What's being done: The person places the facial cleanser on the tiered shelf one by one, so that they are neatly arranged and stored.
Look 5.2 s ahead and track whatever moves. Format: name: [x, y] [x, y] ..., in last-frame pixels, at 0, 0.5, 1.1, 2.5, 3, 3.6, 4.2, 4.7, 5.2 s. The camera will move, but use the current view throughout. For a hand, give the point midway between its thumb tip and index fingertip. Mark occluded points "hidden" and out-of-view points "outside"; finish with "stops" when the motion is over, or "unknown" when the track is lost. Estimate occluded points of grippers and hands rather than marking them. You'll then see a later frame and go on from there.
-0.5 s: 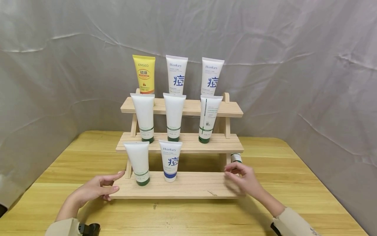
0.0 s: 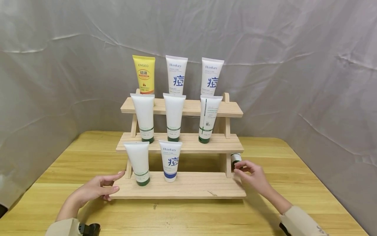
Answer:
white cleanser tube with green cap: [236, 159] [236, 159] [236, 159] [236, 161] [240, 158] [252, 151] [259, 150] [254, 147] [241, 150]
right hand: [236, 169] [242, 163] [243, 156] [235, 158] [240, 154] [249, 150] [258, 146] [255, 147] [240, 151]

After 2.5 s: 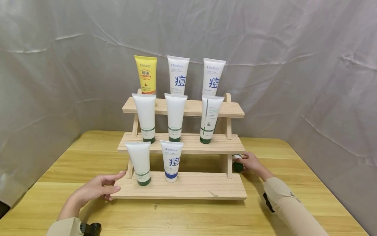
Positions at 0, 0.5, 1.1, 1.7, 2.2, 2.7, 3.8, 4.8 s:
white cleanser tube with green cap: [237, 161] [241, 159] [253, 152] [260, 151] [256, 148] [242, 150] [214, 158] hidden
right hand: [236, 158] [241, 155] [250, 151] [259, 147] [256, 148] [241, 152] [212, 162] unknown

